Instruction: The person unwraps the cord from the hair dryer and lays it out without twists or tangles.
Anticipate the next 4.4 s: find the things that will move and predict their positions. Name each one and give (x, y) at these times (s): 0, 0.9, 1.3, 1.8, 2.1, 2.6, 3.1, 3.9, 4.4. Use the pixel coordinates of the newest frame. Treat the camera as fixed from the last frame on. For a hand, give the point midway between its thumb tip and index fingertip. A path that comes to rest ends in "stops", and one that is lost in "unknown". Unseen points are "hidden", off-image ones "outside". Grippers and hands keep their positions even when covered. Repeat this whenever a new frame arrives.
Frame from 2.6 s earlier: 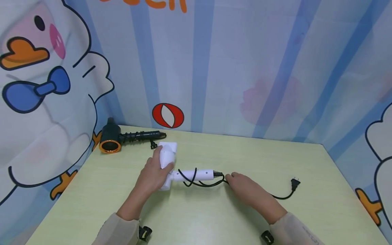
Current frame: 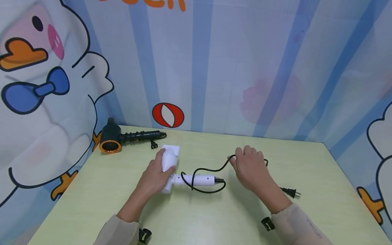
white hair dryer with black cord: (178, 178) (178, 178) (178, 177) (176, 176) (175, 175) (175, 173) stops
right hand: (233, 159) (234, 160) (236, 164) (237, 170) (235, 174) (232, 181) (232, 189) (232, 188) (232, 185)

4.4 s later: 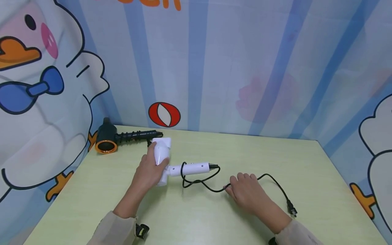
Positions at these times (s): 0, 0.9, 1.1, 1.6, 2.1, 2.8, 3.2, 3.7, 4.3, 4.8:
white hair dryer with black cord: (171, 169) (174, 171) (175, 172) (176, 174) (177, 176) (178, 178) (177, 178) (175, 176) stops
left hand: (163, 149) (167, 149) (168, 149) (169, 150) (171, 152) (172, 154) (172, 154) (169, 152) stops
right hand: (229, 183) (229, 173) (230, 171) (228, 165) (229, 160) (229, 152) (231, 147) (232, 145) (231, 146) (236, 146)

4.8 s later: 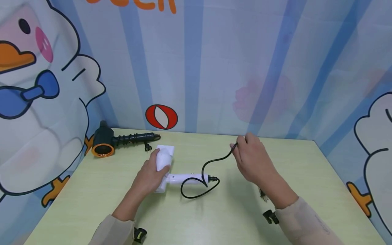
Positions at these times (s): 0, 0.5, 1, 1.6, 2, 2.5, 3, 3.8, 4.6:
white hair dryer with black cord: (171, 178) (170, 178) (169, 178) (167, 177) (164, 177) (161, 179) (160, 181) (154, 179) (150, 175)
left hand: (165, 155) (164, 154) (163, 154) (161, 154) (158, 155) (157, 156) (156, 158) (152, 156) (149, 152)
right hand: (233, 147) (241, 145) (254, 152) (273, 162) (284, 168) (293, 175) (293, 173) (293, 162) (307, 162)

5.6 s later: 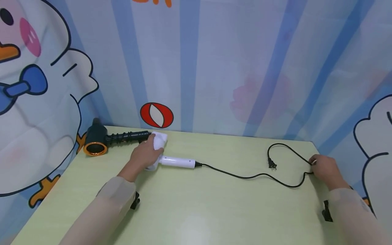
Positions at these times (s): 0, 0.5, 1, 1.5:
white hair dryer with black cord: (164, 159) (170, 153) stops
left hand: (160, 140) (167, 135) stops
right hand: (303, 161) (300, 156) (300, 154) (298, 152)

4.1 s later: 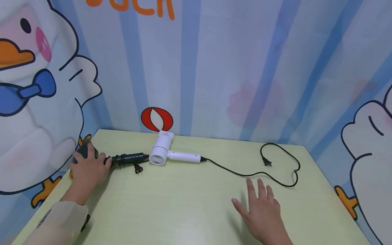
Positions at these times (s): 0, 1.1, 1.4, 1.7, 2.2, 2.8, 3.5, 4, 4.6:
dark green and orange hair dryer: (94, 161) (105, 184) (119, 185) (135, 188) (160, 192) (176, 192) stops
left hand: (113, 154) (124, 175) (137, 178) (153, 180) (175, 184) (190, 185) (186, 175) (182, 171) (180, 169)

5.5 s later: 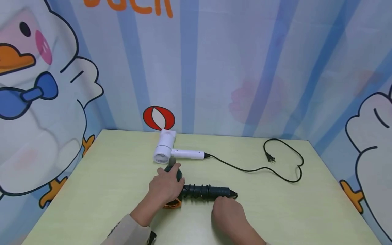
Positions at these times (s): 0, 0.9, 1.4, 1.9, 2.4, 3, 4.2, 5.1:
dark green and orange hair dryer: (181, 190) (179, 186) (178, 187) (175, 189) (173, 191) (176, 195) (176, 193) (174, 185)
left hand: (183, 167) (179, 164) (178, 165) (177, 167) (177, 169) (181, 173) (180, 170) (176, 163)
right hand: (217, 203) (220, 199) (228, 196) (235, 190) (236, 184) (234, 182) (230, 173) (227, 179)

